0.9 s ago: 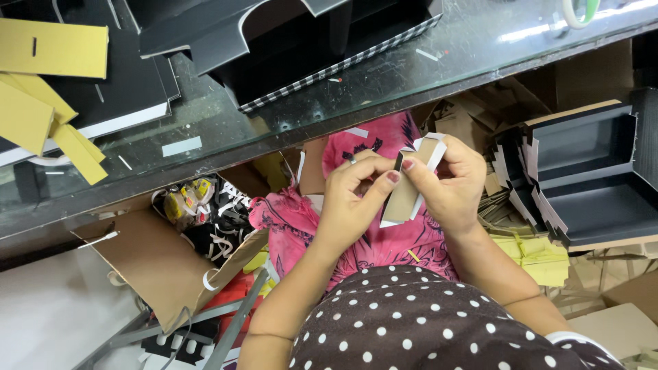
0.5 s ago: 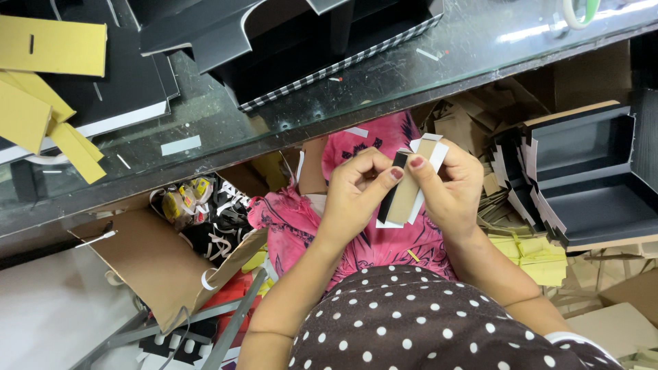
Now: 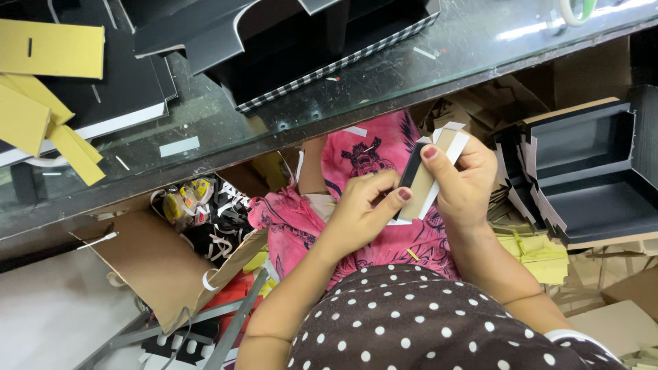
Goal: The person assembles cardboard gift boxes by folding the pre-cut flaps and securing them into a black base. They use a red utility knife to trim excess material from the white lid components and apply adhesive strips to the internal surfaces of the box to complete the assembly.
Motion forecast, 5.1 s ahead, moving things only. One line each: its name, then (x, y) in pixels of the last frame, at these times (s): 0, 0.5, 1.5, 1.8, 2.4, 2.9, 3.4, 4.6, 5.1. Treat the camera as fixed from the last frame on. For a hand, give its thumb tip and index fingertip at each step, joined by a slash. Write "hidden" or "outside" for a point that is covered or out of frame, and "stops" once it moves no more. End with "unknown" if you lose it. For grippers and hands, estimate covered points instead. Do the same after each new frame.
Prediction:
small cardboard piece with black and white flaps: (426, 175) (427, 172) (403, 167) (403, 168) (405, 168) (398, 166) (399, 165) (408, 179) (406, 172)
left hand: (408, 186)/(402, 198) (415, 186)/(395, 207) (408, 177)/(398, 192) (411, 178)/(403, 190) (414, 178)/(407, 189) (407, 173)/(402, 187) (408, 179)/(401, 183) (401, 179)/(421, 198) (406, 170)/(411, 200)
right hand: (428, 147)/(430, 159) (430, 144)/(433, 155) (422, 156)/(407, 142) (411, 157)/(408, 153) (412, 152)/(413, 151) (406, 149)/(403, 148) (407, 148)/(405, 149) (425, 140)/(421, 170) (423, 140)/(415, 166)

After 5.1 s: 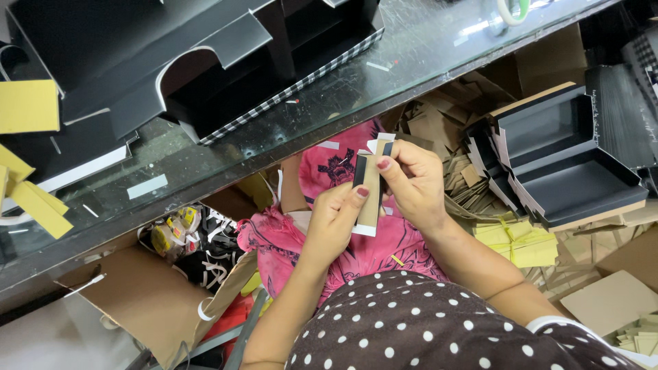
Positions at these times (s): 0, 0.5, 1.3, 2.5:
small cardboard piece with black and white flaps: (371, 185) (366, 182) (355, 183) (351, 168)
left hand: (370, 184)/(380, 212) (359, 184)/(359, 213) (368, 187)/(363, 216) (362, 186)/(361, 188)
right hand: (382, 152)/(379, 177) (370, 159)/(374, 181) (373, 167)/(364, 172) (374, 206)/(380, 189)

